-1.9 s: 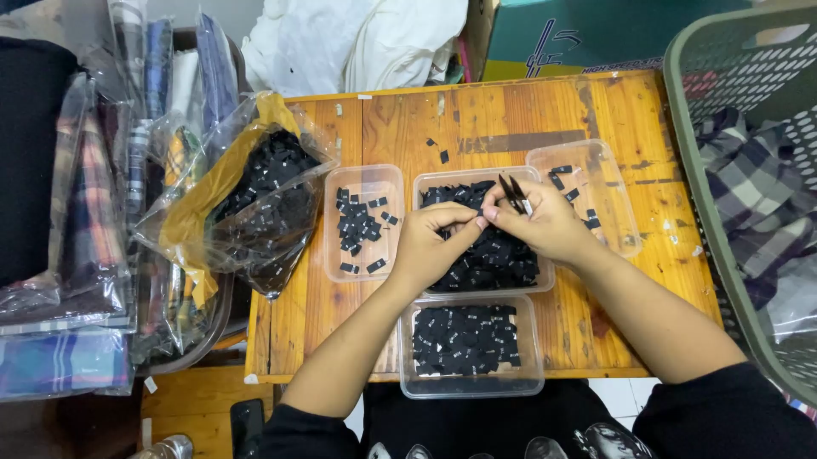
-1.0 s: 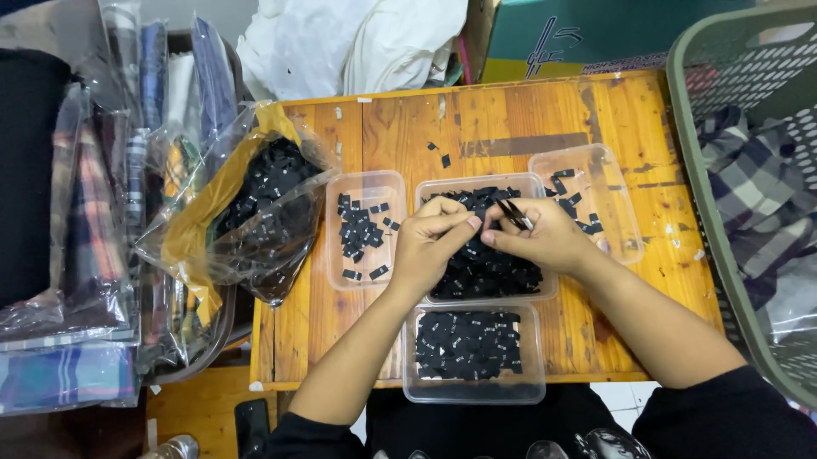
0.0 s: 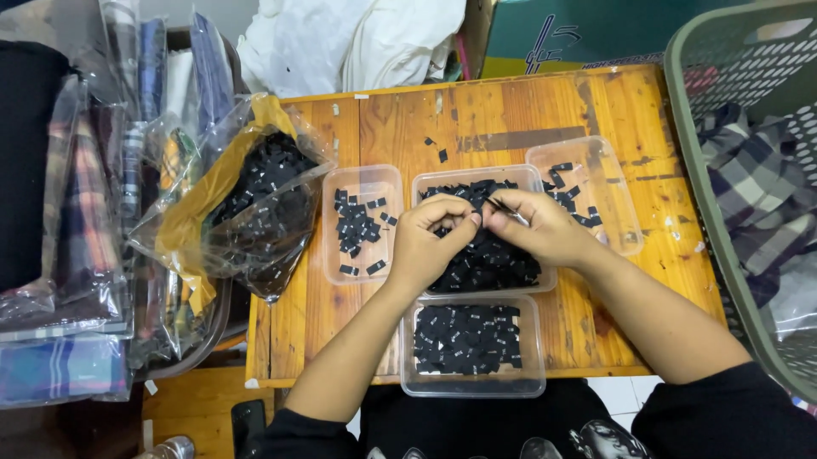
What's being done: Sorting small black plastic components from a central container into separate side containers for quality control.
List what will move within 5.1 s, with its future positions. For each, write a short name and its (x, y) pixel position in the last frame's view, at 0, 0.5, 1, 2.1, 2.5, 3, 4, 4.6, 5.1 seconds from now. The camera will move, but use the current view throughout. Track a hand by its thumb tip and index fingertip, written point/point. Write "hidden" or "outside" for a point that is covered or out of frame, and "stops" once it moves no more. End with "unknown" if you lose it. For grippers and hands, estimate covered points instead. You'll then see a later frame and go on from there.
black thread snips: (506, 210) (490, 222) (491, 229) (489, 228) (488, 229) (488, 230) (489, 232) (488, 231) (493, 222)
small black label: (480, 214) (475, 222) (477, 228) (475, 228) (476, 229) (476, 230) (476, 231) (476, 231) (482, 223)
left hand: (477, 217)/(478, 213) (481, 227)/(474, 227) (481, 235)/(477, 234) (479, 235)/(475, 235) (480, 236)/(476, 237) (481, 237)/(475, 238) (483, 238)/(474, 239) (481, 238)/(474, 239) (481, 231)/(479, 228)
right hand: (485, 213)/(476, 222) (491, 198)/(498, 246) (489, 206)/(510, 250) (487, 207)/(516, 248) (486, 209)/(517, 249) (486, 207)/(513, 249) (486, 208)/(518, 249) (485, 208)/(516, 250) (497, 195)/(510, 242)

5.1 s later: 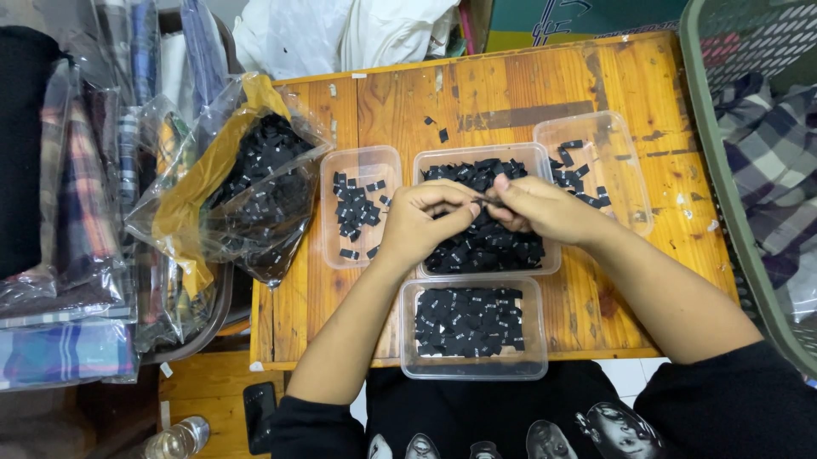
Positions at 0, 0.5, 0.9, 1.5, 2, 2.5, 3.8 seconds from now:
black thread snips: (492, 201) (518, 176) (512, 182) (518, 168) (514, 171) (511, 174) (487, 189)
small black label: (479, 203) (479, 192) (480, 195) (475, 191) stops
left hand: (478, 210)/(476, 208) (478, 198)/(474, 186) (481, 204)/(476, 191) (470, 198)/(470, 191) (468, 195)/(468, 189) (475, 195)/(474, 188) (474, 193)/(475, 184)
right hand: (496, 174)/(510, 222) (486, 201)/(483, 191) (480, 204)/(474, 196) (490, 182)/(486, 177) (483, 179)/(481, 177) (480, 183)/(475, 179) (491, 170)/(500, 214)

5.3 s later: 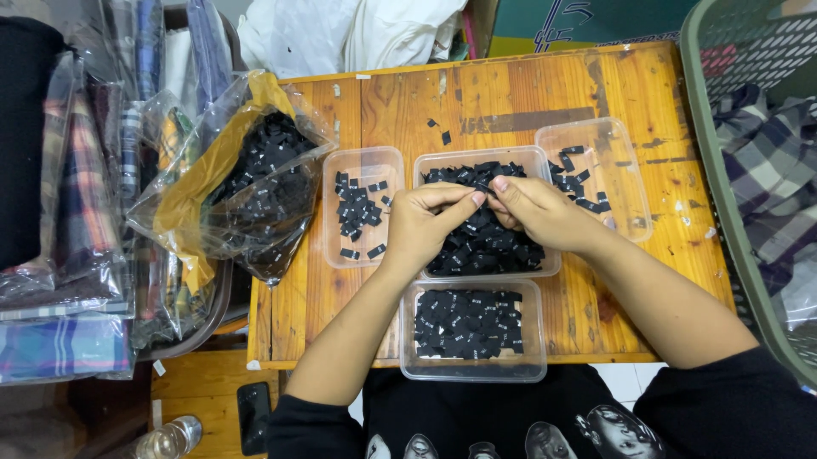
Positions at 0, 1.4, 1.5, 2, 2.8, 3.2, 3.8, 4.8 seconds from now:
black thread snips: (492, 193) (492, 191) (498, 188) (520, 175) (507, 191) (499, 198) (492, 208) (521, 176)
small black label: (483, 190) (477, 189) (475, 189) (480, 197) (430, 165) (360, 185) hidden hidden
small black label: hidden hidden hidden hidden hidden hidden (466, 221) (480, 182)
left hand: (482, 198)/(484, 189) (476, 197)/(479, 191) (471, 196)/(476, 191) (467, 196)/(477, 198) (425, 168)/(429, 168) (361, 187)/(363, 195) (453, 228)/(454, 202) (467, 211)/(469, 212)
right hand: (494, 174)/(508, 219) (497, 173)/(500, 216) (502, 168)/(497, 211) (483, 196)/(481, 175) (474, 201)/(471, 193) (471, 211)/(467, 209) (472, 236)/(469, 213) (496, 185)/(488, 180)

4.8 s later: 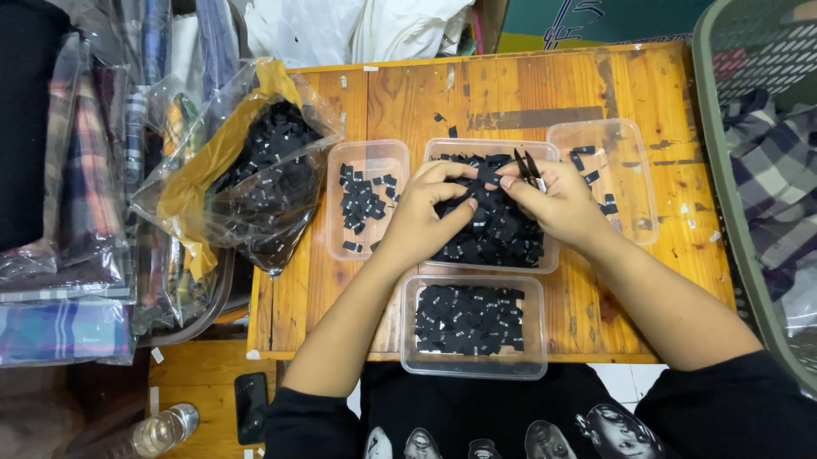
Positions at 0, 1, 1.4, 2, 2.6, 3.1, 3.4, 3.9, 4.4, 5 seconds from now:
black thread snips: (530, 172) (522, 180) (522, 178) (524, 174) (526, 172) (498, 212) (496, 211) (508, 198) (520, 186) (523, 175)
small black label: hidden hidden hidden hidden hidden hidden hidden (486, 208) (478, 200) (483, 189)
left hand: (474, 206)/(476, 207) (472, 194)/(472, 202) (474, 195)/(472, 204) (478, 200)/(472, 209) (467, 190)/(462, 195) (465, 197)/(465, 186) (455, 196)/(465, 184) (461, 244)/(459, 238) (463, 209)/(468, 206) (463, 196)/(461, 196)
right hand: (504, 180)/(497, 175) (497, 191)/(500, 197) (494, 188)/(505, 204) (496, 185)/(511, 202) (500, 200)/(499, 183) (482, 236)/(477, 219) (485, 225)/(485, 223) (492, 211)/(490, 203) (492, 200)/(488, 191) (498, 184)/(494, 186)

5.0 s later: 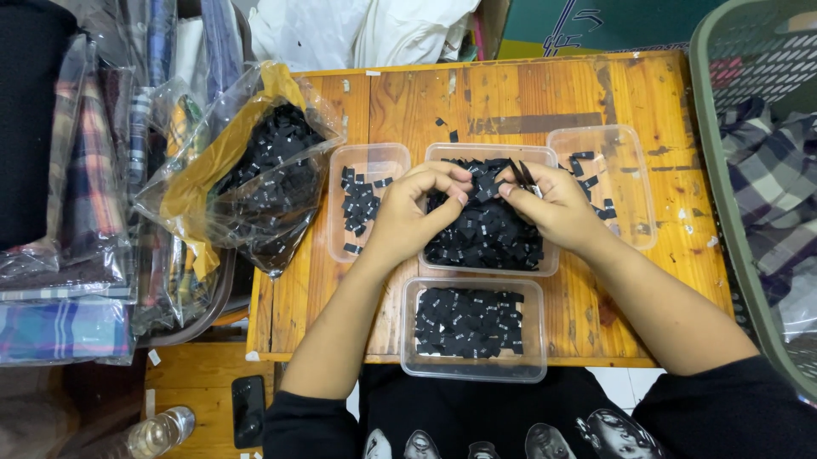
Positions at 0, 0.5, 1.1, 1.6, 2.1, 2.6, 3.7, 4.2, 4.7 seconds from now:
black thread snips: (525, 179) (529, 178) (529, 177) (528, 182) (494, 191) stops
left hand: (466, 199)/(463, 198) (450, 194)/(465, 184) (481, 203)/(482, 197) (473, 193)/(481, 186) (476, 191)/(481, 183) (480, 193)/(485, 185) stops
right hand: (500, 187)/(495, 189) (499, 187)/(498, 182) (497, 188)/(496, 182) (538, 158)/(494, 191) (502, 182)/(494, 219) (502, 181)/(502, 222) (501, 180)/(512, 223) stops

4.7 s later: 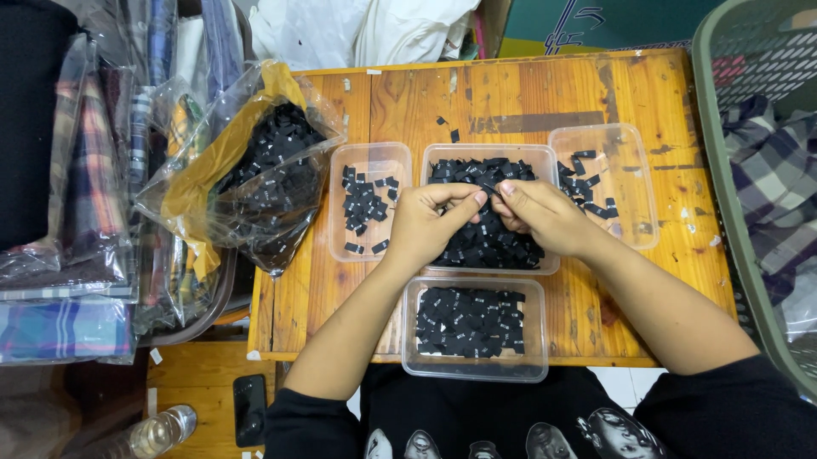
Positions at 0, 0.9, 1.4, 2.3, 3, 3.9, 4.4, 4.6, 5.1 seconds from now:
black thread snips: (494, 191) (494, 192) (498, 191) (532, 173) (527, 180) (517, 199) (527, 194) (530, 182) (530, 182)
left hand: (482, 196)/(490, 186) (483, 198)/(491, 191) (482, 197)/(489, 191) (479, 202)/(488, 195) (475, 200)/(482, 197) (485, 197)/(486, 190) (486, 202)/(490, 194) (483, 208)/(487, 202) (489, 210)/(492, 213)
right hand: (502, 181)/(511, 222) (501, 179)/(512, 222) (504, 176)/(514, 220) (502, 185)/(501, 177) (491, 194)/(489, 183) (486, 212)/(487, 207) (491, 210)/(492, 204) (496, 203)/(496, 192) (495, 202)/(494, 195)

